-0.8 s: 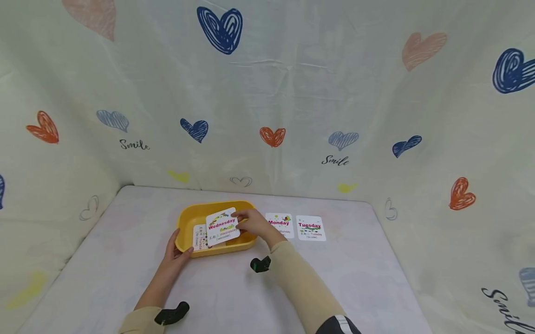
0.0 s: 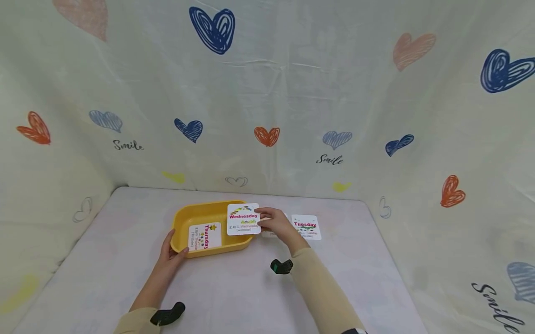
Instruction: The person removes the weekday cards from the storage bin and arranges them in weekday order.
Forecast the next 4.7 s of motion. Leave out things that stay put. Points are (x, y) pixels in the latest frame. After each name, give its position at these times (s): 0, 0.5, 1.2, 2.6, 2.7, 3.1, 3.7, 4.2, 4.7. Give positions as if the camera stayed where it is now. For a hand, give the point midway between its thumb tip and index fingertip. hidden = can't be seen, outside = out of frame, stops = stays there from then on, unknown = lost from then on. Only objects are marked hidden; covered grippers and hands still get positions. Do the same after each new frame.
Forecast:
Wednesday flashcard: (243, 219) (258, 220) (284, 223) (331, 225) (333, 226) stops
right hand: (253, 219) (267, 220) (292, 225) (342, 229) (344, 229) (349, 231) (348, 234) stops

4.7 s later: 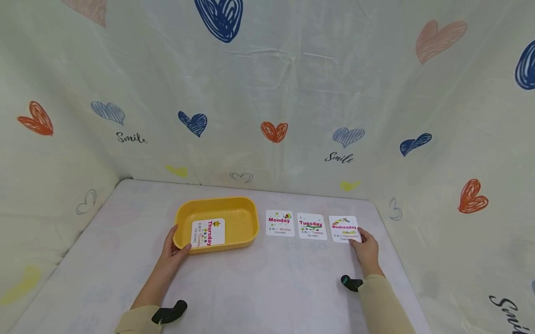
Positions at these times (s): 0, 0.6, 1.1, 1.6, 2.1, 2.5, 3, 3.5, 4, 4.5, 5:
right hand: (356, 237) (356, 237) (356, 239) (358, 233) (343, 230) (326, 226) (295, 221) (262, 223) (234, 227) (221, 230) (215, 227)

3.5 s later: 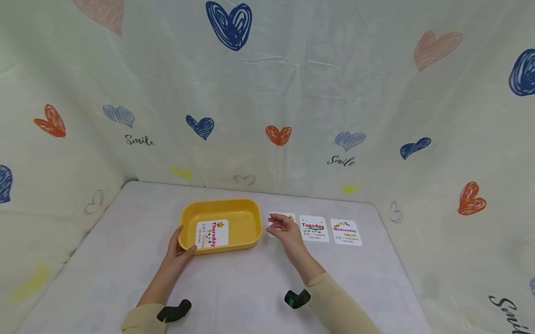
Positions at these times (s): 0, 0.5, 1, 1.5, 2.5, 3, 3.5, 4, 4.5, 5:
right hand: (265, 224) (238, 227) (226, 231) (220, 228) (215, 232) (216, 231) (217, 229) (218, 231) (215, 239) (218, 237)

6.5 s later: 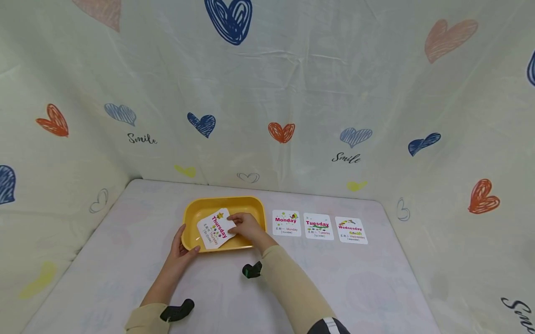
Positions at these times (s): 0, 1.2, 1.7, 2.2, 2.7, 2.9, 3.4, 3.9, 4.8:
Thursday flashcard: (217, 228) (220, 227) (233, 220) (245, 219) (263, 228) (269, 234) (280, 247) (286, 252) (284, 254)
right hand: (222, 227) (226, 221) (242, 213) (256, 210) (273, 220) (279, 226) (290, 239) (294, 243) (295, 246)

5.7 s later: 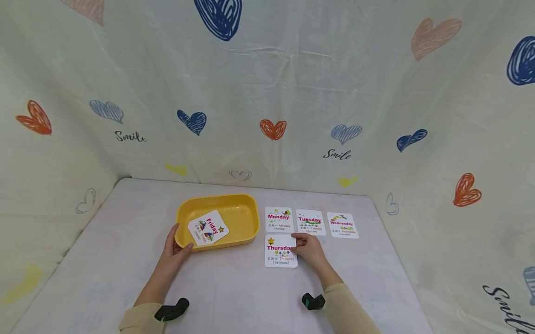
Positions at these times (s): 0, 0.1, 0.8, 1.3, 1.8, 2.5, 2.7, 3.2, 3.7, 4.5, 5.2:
right hand: (289, 245) (289, 246) (289, 247) (289, 248) (289, 247) (290, 244) (286, 243) (265, 244) (242, 242) (221, 230) (215, 229)

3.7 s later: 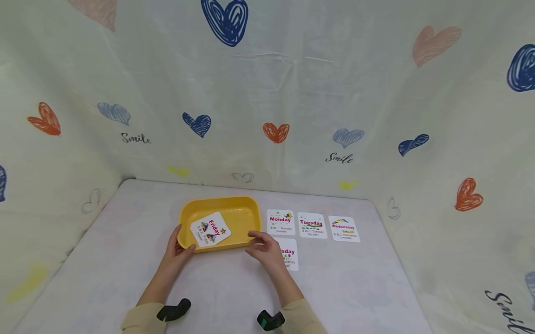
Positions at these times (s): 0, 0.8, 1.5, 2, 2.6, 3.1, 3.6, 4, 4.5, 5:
right hand: (244, 244) (224, 231) (217, 230) (218, 230) (215, 234) (213, 235) (214, 232) (211, 226) (207, 228) (208, 229)

